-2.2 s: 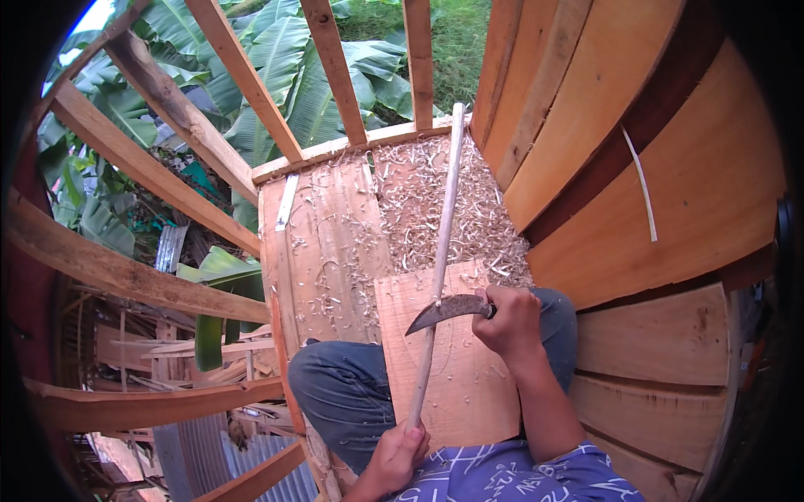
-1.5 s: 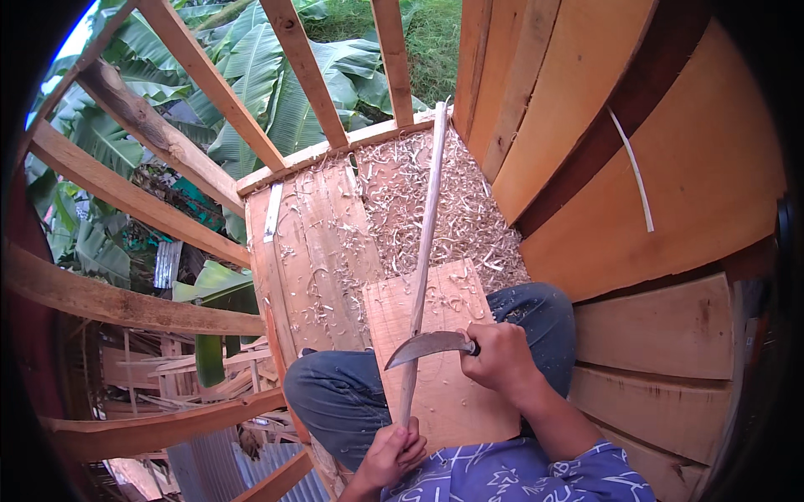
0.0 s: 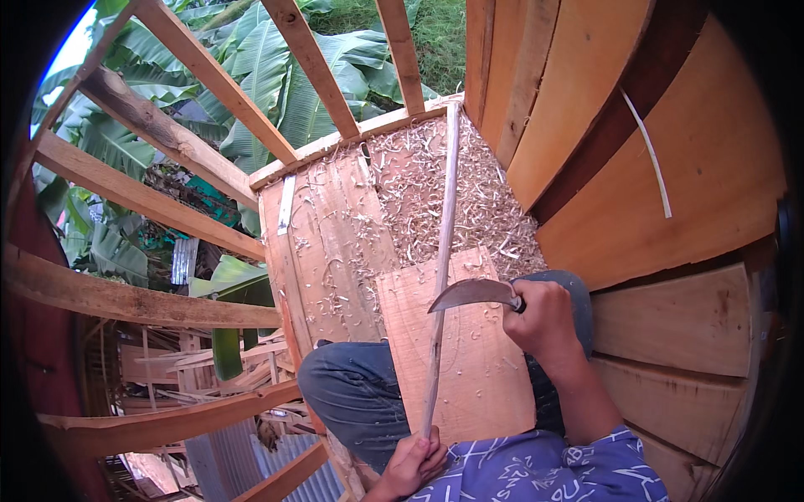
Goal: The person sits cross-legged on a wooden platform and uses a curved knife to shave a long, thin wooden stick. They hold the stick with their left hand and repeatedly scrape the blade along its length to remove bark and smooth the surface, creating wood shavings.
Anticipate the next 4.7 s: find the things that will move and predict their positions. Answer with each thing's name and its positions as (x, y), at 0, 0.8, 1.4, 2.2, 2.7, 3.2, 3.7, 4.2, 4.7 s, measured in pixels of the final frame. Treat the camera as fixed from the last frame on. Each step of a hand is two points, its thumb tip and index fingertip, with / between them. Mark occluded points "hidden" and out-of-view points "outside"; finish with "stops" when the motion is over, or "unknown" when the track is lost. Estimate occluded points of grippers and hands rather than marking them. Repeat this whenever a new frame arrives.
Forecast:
long thin wooden stick: (442, 270) (444, 268) (458, 270) (470, 270) (432, 269) (448, 262) (445, 260) (489, 288) (425, 252)
curved knife: (485, 291) (508, 278) (475, 308) (493, 286) (491, 305) (467, 327) (467, 304) (555, 192) (442, 337)
left hand: (419, 435)/(427, 457) (421, 439)/(427, 454) (438, 437)/(436, 449) (440, 436)/(441, 447) (416, 431)/(423, 450) (426, 436)/(432, 451) (430, 435)/(433, 452) (447, 445)/(444, 459) (402, 415)/(410, 433)
right hand: (506, 298)/(510, 301) (523, 290)/(528, 295) (507, 295)/(512, 302) (512, 283)/(518, 288) (510, 307)/(518, 309) (492, 312)/(499, 314) (494, 283)/(506, 298) (551, 223)/(558, 240) (442, 353)/(483, 338)

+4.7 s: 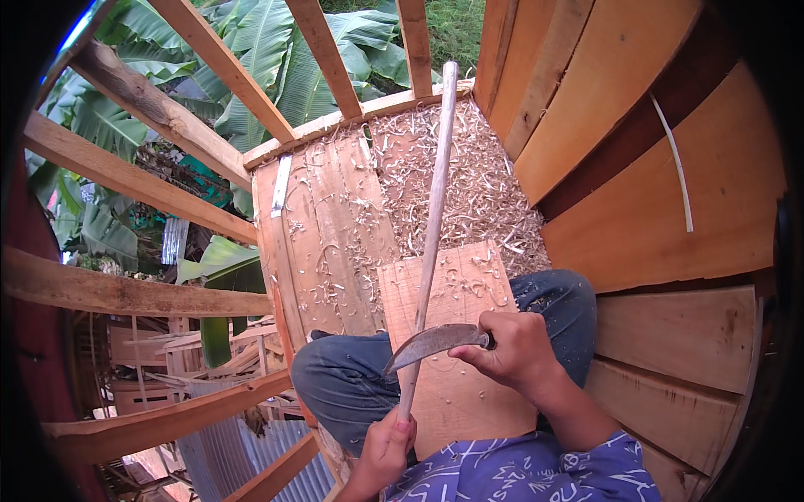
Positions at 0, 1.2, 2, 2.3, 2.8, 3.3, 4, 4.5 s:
long thin wooden stick: (431, 245) (459, 260) (472, 282) (446, 265) (486, 284) (466, 267) (488, 284) (446, 258)
curved knife: (447, 336) (475, 289) (493, 267) (498, 298) (509, 246) (469, 336) (574, 182) (461, 332)
left hand: (403, 417)/(409, 434) (425, 435)/(426, 451) (430, 439)/(430, 452) (417, 435)/(423, 453) (440, 446)/(440, 462) (431, 433)/(433, 444) (436, 447)/(434, 449) (423, 433)/(422, 443)
right hand: (448, 355)/(489, 339) (470, 308)/(524, 294) (487, 282)/(530, 291) (490, 313)/(526, 316) (505, 260)/(540, 277) (465, 357)/(515, 338) (569, 193)/(588, 235) (456, 351)/(507, 329)

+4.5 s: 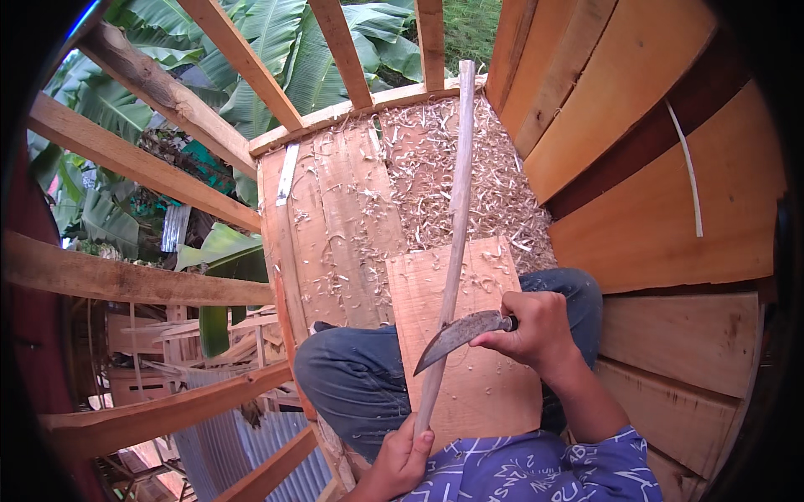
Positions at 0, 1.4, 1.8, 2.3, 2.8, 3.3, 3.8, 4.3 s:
long thin wooden stick: (457, 251) (433, 235) (450, 238) (469, 253) (481, 260) (446, 244) (473, 260) (464, 261)
curved knife: (471, 326) (470, 321) (457, 354) (483, 304) (535, 221) (452, 354) (487, 297) (507, 275)
left hand: (429, 429)/(427, 439) (419, 409)/(421, 401) (430, 415)/(431, 410) (441, 423)/(442, 420) (444, 429)/(445, 428) (417, 408)/(425, 403) (441, 424)/(441, 415) (436, 425)/(441, 419)
right hand: (466, 346)/(517, 325) (474, 338)/(515, 335) (458, 369)/(510, 350) (478, 321)/(533, 308) (535, 239)/(565, 262) (453, 369)/(491, 358) (480, 316)/(530, 309) (501, 293)/(542, 301)

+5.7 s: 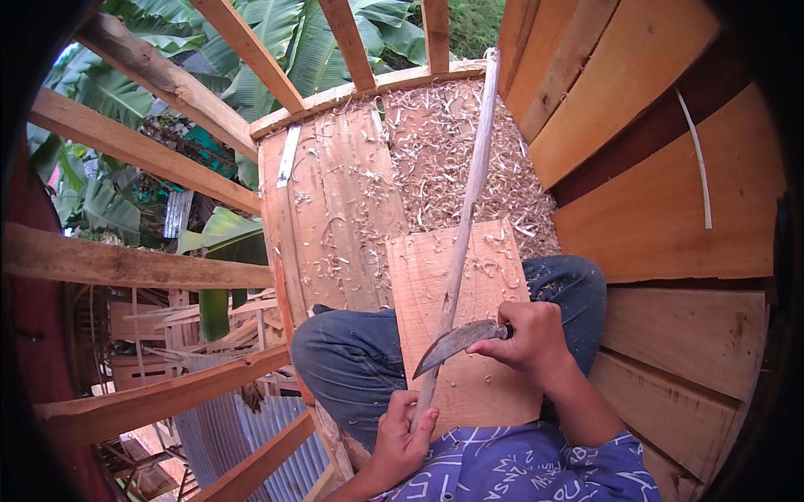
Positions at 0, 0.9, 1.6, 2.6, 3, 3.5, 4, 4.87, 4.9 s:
long thin wooden stick: (464, 235) (463, 240) (486, 272) (463, 228) (479, 241) (491, 267) (499, 274) (497, 216) (493, 214)
curved knife: (466, 335) (469, 319) (514, 244) (462, 340) (483, 308) (509, 252) (513, 261) (600, 215) (590, 222)
left hand: (432, 411)/(422, 403) (433, 409)/(421, 404) (449, 419)/(436, 414) (411, 393)/(428, 394) (425, 407)/(429, 411) (438, 421)/(441, 428) (441, 426)/(442, 434) (446, 390)/(446, 397) (449, 385)/(449, 392)
right hand: (464, 352)/(512, 333) (465, 337)/(514, 325) (507, 255)/(552, 267) (467, 353)/(496, 348) (478, 329)/(522, 320) (509, 271)/(537, 280) (512, 275)/(550, 273) (579, 228)/(571, 256) (575, 233)/(568, 259)

